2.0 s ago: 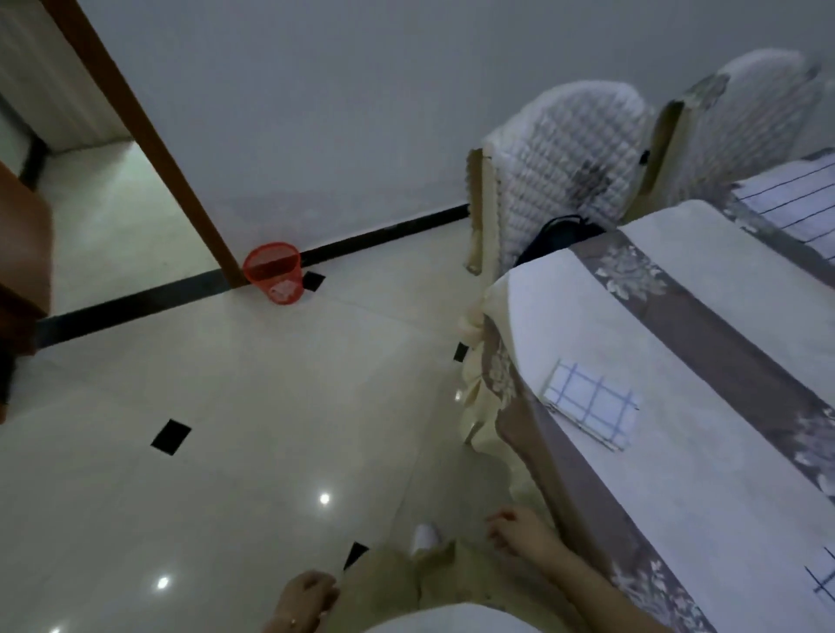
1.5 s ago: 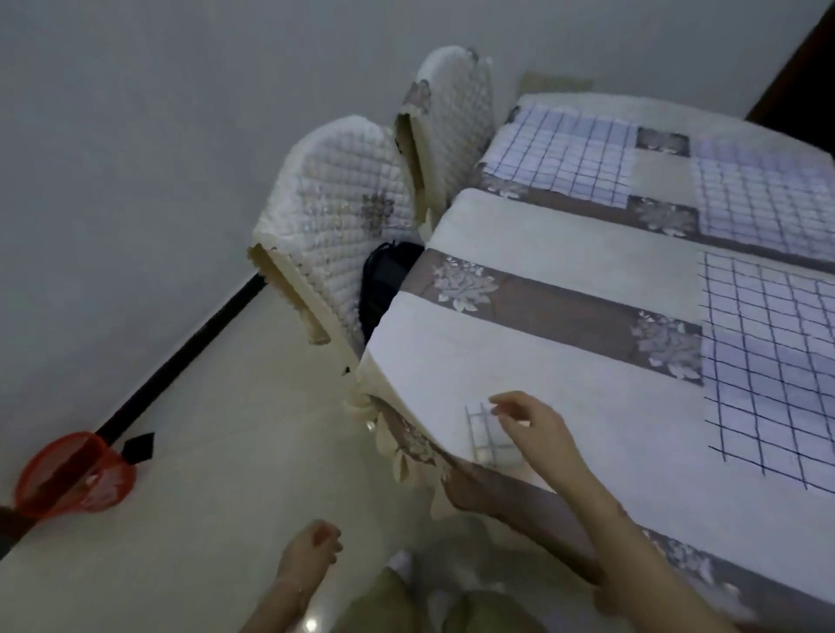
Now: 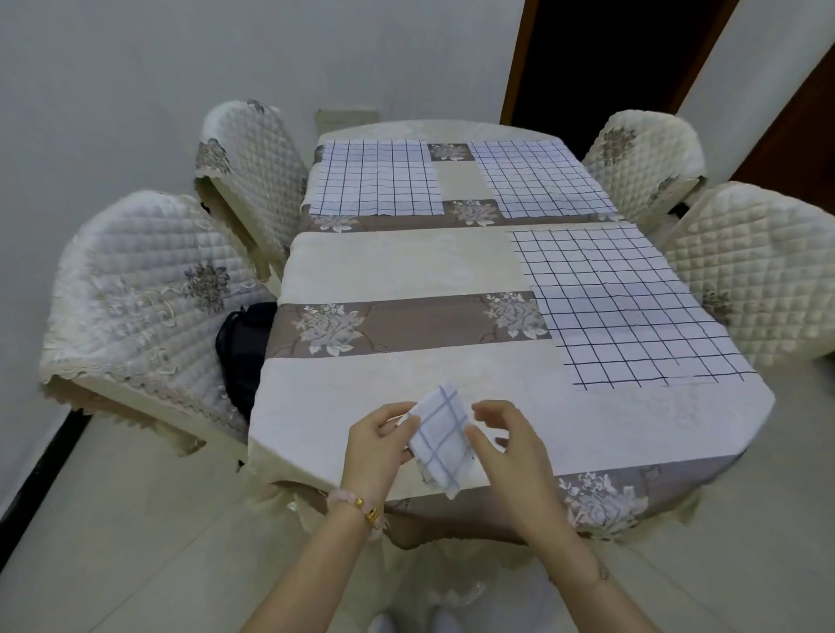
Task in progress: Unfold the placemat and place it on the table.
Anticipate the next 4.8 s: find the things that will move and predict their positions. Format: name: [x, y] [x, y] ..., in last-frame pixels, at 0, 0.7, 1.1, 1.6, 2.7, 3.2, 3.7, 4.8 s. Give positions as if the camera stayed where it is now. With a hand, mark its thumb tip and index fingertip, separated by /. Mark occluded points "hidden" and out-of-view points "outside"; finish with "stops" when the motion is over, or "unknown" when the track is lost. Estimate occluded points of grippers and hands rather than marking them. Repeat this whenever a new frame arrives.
white grid-pattern placemat: [441, 437] [461, 446] [445, 469] [454, 446] [460, 463] [489, 460] [464, 460] [447, 419]
left hand: [416, 413]/[421, 404] [443, 425]/[440, 421] [391, 404]/[387, 402] [424, 423]/[422, 399] [388, 374]/[383, 386] [412, 434]/[425, 423] [453, 397]/[443, 394] [316, 345]/[316, 343]
right hand: [465, 421]/[469, 401] [479, 418]/[462, 420] [490, 418]/[480, 423] [484, 430]/[466, 425] [533, 395]/[527, 396] [560, 389]/[582, 376] [436, 420]/[452, 382] [568, 338]/[557, 350]

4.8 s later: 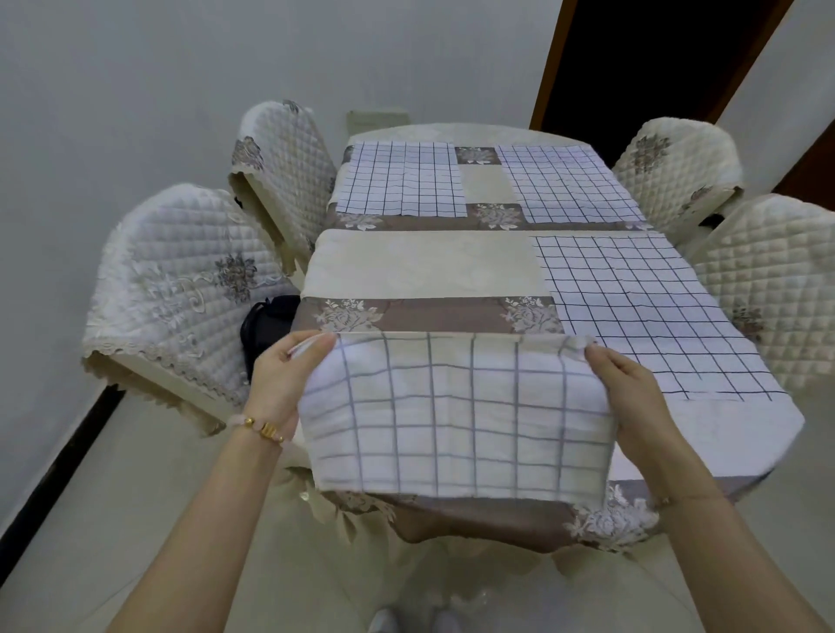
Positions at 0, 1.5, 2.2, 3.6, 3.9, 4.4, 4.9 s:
white grid-pattern placemat: [457, 415] [404, 437] [434, 452] [429, 453] [402, 468] [151, 585] outside
left hand: [334, 335]/[334, 334] [461, 425]/[470, 416] [330, 328]/[311, 318] [290, 445]/[281, 448] [214, 449]/[212, 448] outside outside
right hand: [583, 342]/[570, 354] [506, 432]/[498, 439] [547, 377]/[560, 389] [559, 473]/[569, 465] [514, 426]/[520, 419] [279, 477]/[281, 466] [39, 453]/[89, 470]

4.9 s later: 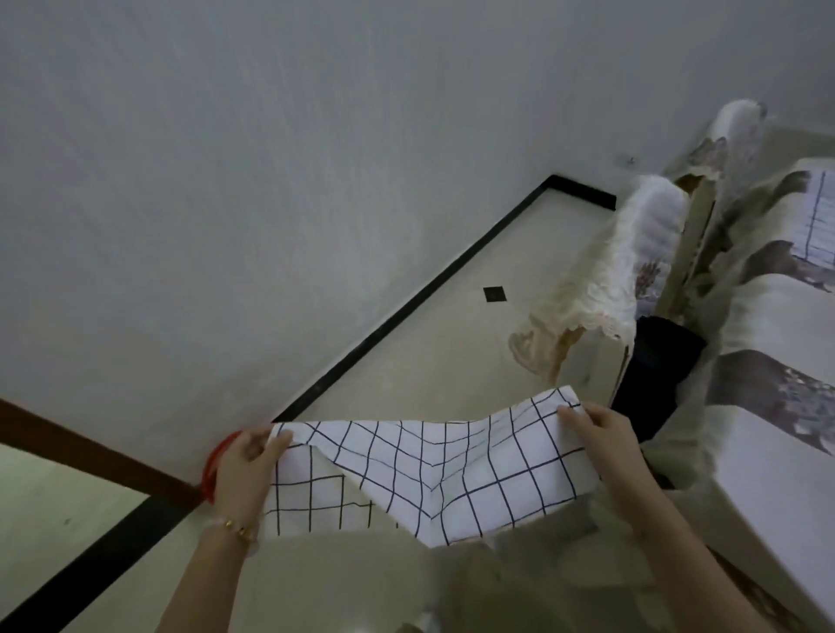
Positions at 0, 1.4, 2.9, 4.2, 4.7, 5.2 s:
white grid-pattern placemat: [424, 476] [591, 105] outside outside stops
left hand: [291, 430]/[289, 428] [568, 55]/[570, 52] outside [825, 291]/outside [803, 337]/[806, 359] [827, 343]/[834, 364]
right hand: [557, 406]/[571, 438] [703, 86]/[695, 104] outside [809, 510]/outside outside outside

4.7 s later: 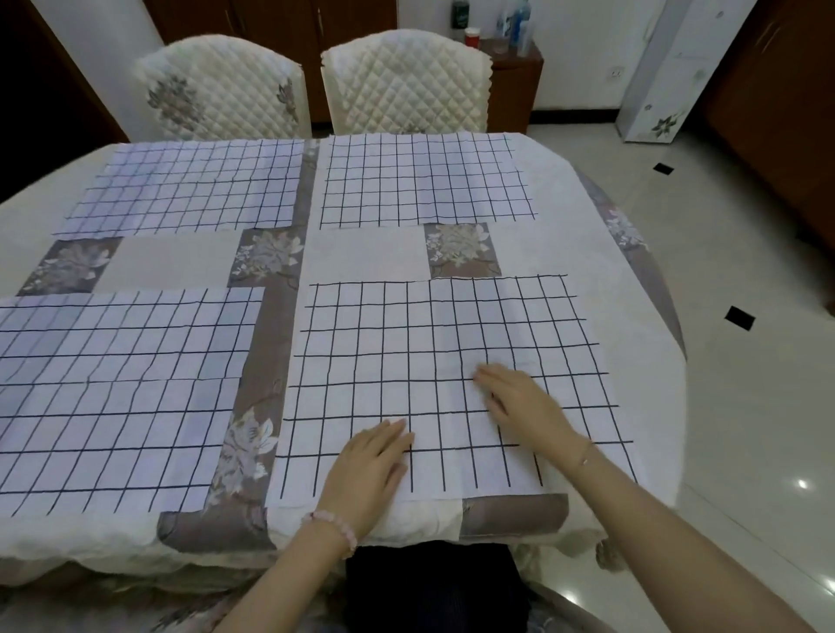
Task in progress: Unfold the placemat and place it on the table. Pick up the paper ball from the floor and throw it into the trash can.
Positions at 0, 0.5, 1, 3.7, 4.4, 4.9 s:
left hand: [401, 465]/[409, 449] [398, 440]/[407, 425] [375, 400]/[357, 344] unknown
right hand: [489, 399]/[475, 377] [514, 380]/[511, 344] [522, 449]/[512, 410] unknown

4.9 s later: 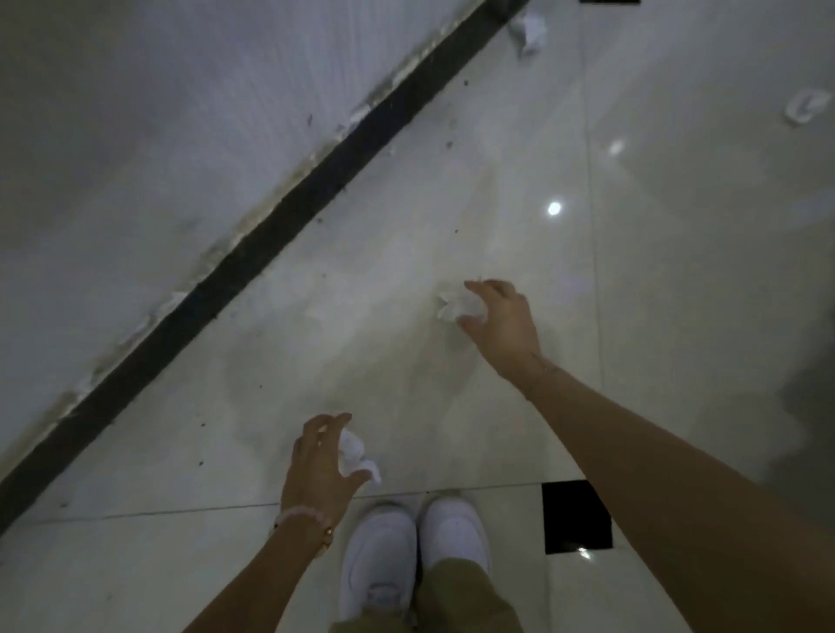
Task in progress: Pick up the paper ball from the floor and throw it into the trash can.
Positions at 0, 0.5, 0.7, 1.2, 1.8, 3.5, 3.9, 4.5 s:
twisted white paper ball: [356, 456] [354, 449] [337, 455] hidden hidden hidden hidden hidden
crumpled white paper ball: [458, 307] [457, 328] [489, 331] hidden hidden hidden hidden hidden
left hand: [372, 477]/[349, 425] [356, 447]/[364, 453] [351, 453]/[348, 465] unknown
right hand: [460, 318]/[467, 285] [469, 326]/[464, 325] [507, 336]/[499, 337] unknown

